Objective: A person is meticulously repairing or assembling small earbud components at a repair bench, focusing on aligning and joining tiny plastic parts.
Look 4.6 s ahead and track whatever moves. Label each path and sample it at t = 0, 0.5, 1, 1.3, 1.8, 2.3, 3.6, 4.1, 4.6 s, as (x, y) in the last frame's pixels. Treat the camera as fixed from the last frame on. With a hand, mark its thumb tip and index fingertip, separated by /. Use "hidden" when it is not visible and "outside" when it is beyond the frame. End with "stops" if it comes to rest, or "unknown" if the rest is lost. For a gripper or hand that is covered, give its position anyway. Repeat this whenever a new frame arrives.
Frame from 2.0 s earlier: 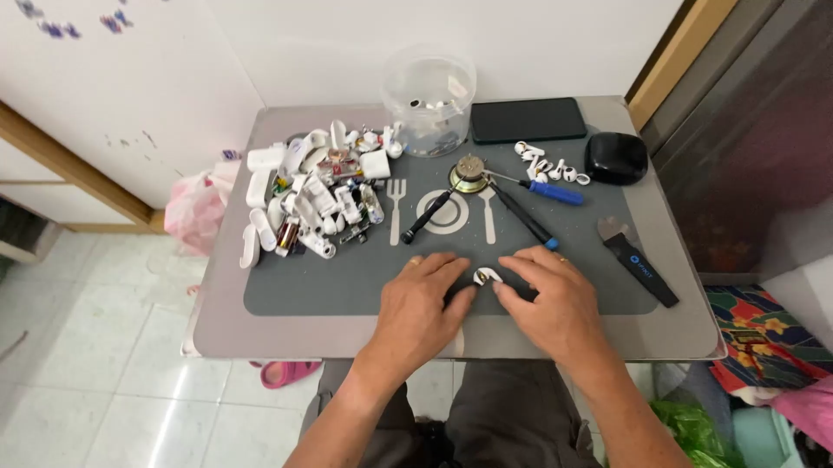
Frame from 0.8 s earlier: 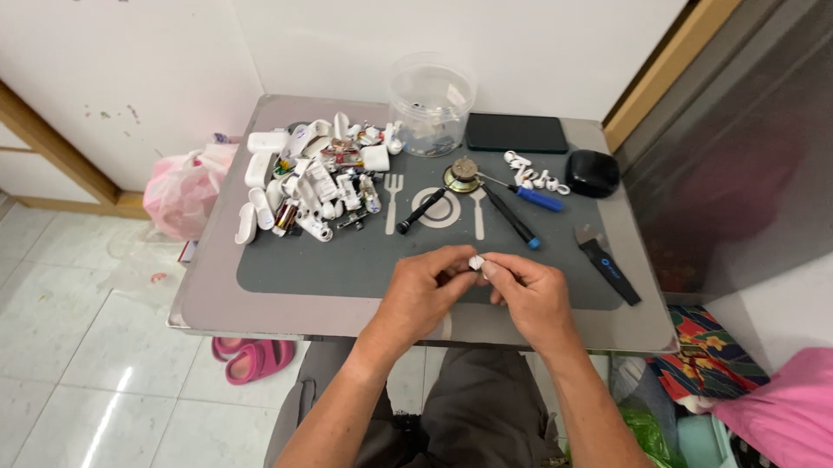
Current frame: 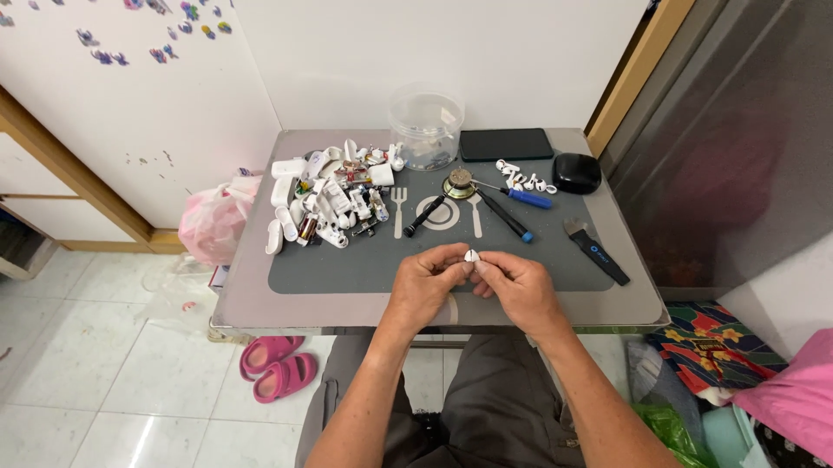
left hand: (471, 268)/(468, 248) (468, 268)/(465, 249) (461, 259)/(464, 246) (459, 256)/(464, 246) (465, 262)/(466, 247) (469, 267)/(468, 247) (460, 259)/(466, 246) stops

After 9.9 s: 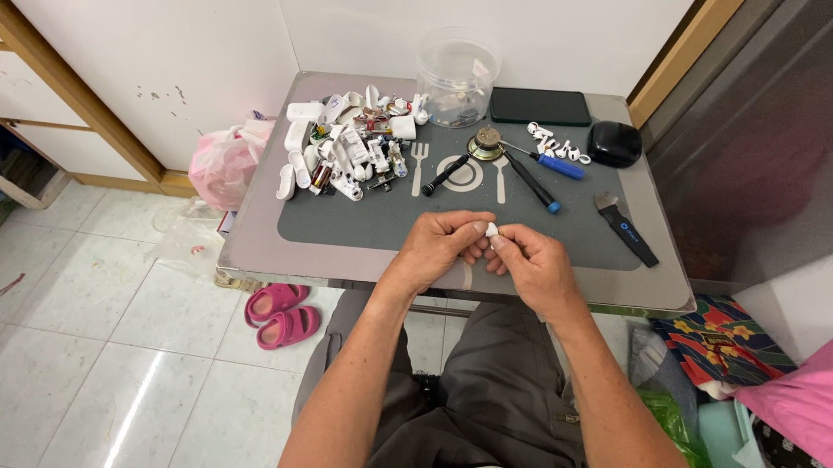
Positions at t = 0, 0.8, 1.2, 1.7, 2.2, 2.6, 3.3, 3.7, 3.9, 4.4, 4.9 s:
right hand: (496, 234)/(487, 245) (498, 233)/(489, 245) (497, 234)/(488, 247) (498, 233)/(488, 249) (500, 229)/(491, 246) (499, 230)/(488, 244) (496, 233)/(485, 241) (496, 238)/(485, 245) (494, 239)/(483, 246) (496, 238)/(487, 247) (502, 240)/(499, 218)

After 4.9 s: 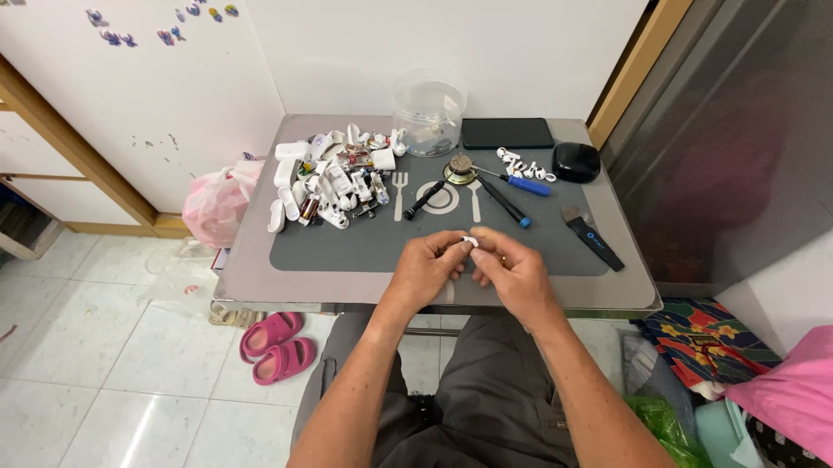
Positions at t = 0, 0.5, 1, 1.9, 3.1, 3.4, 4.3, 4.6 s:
left hand: (466, 246)/(468, 237) (468, 248)/(469, 240) (472, 262)/(471, 235) (476, 262)/(478, 244) (464, 257)/(469, 233) (468, 255)/(469, 236) (464, 247)/(465, 238) (461, 249)/(462, 237)
right hand: (478, 254)/(474, 234) (476, 253)/(472, 240) (485, 244)/(474, 244) (493, 240)/(483, 243) (472, 257)/(475, 238) (477, 255)/(477, 240) (473, 259)/(472, 244) (469, 260)/(470, 240)

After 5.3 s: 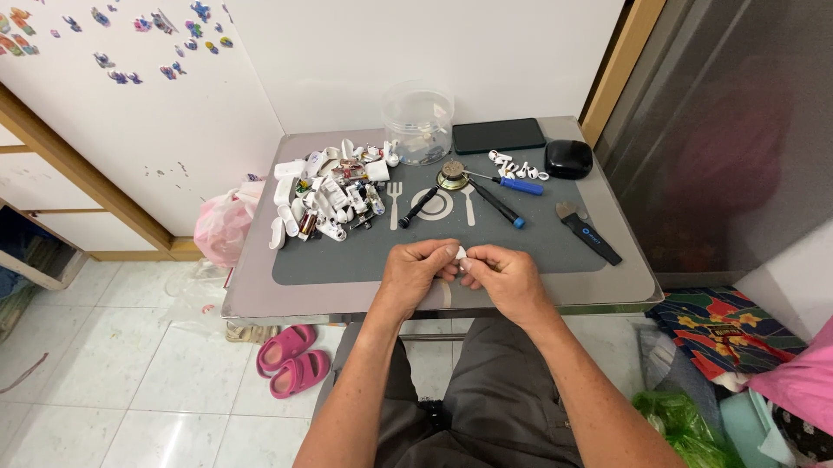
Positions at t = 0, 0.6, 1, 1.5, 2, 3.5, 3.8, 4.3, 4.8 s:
white earbud: (461, 255) (461, 254) (460, 255) (461, 256) (458, 255) (462, 251) (458, 225) (443, 180) (443, 180)
left hand: (452, 250)/(454, 243) (454, 250)/(457, 241) (453, 249)/(455, 242) (454, 251)/(457, 243) (453, 250)/(457, 244) (459, 251)/(462, 243) (452, 224)/(453, 219) (444, 256)/(456, 252) (438, 267)/(452, 267)
right hand: (464, 262)/(460, 262) (464, 262)/(461, 267) (464, 263)/(461, 265) (463, 262)/(457, 263) (465, 261)/(456, 266) (467, 257)/(460, 261) (475, 249)/(470, 245) (538, 160)/(530, 154) (511, 156)/(515, 164)

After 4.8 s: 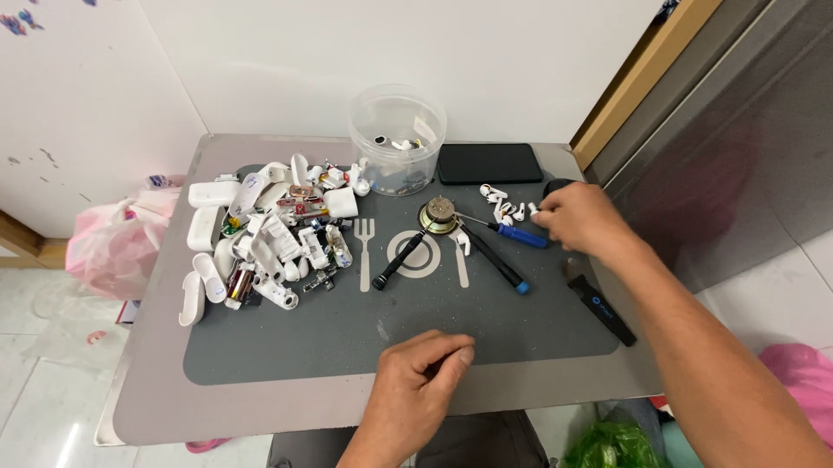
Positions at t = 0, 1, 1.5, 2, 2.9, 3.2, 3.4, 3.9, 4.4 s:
white earbud: (534, 208) (467, 286) (458, 289) (456, 285) (454, 291) (466, 286) stops
left hand: (468, 351)/(482, 350) (474, 304)/(473, 293) (447, 294)/(449, 279) (455, 297)/(454, 279) (436, 285)/(444, 274) (459, 306)/(453, 278) stops
right hand: (534, 216)/(536, 223) (467, 311)/(464, 283) (459, 300)/(453, 313) (461, 300)/(457, 292) (463, 298)/(457, 285) (470, 297)/(461, 282) (467, 297)/(461, 282) (463, 301)/(460, 287) (464, 302)/(458, 290)

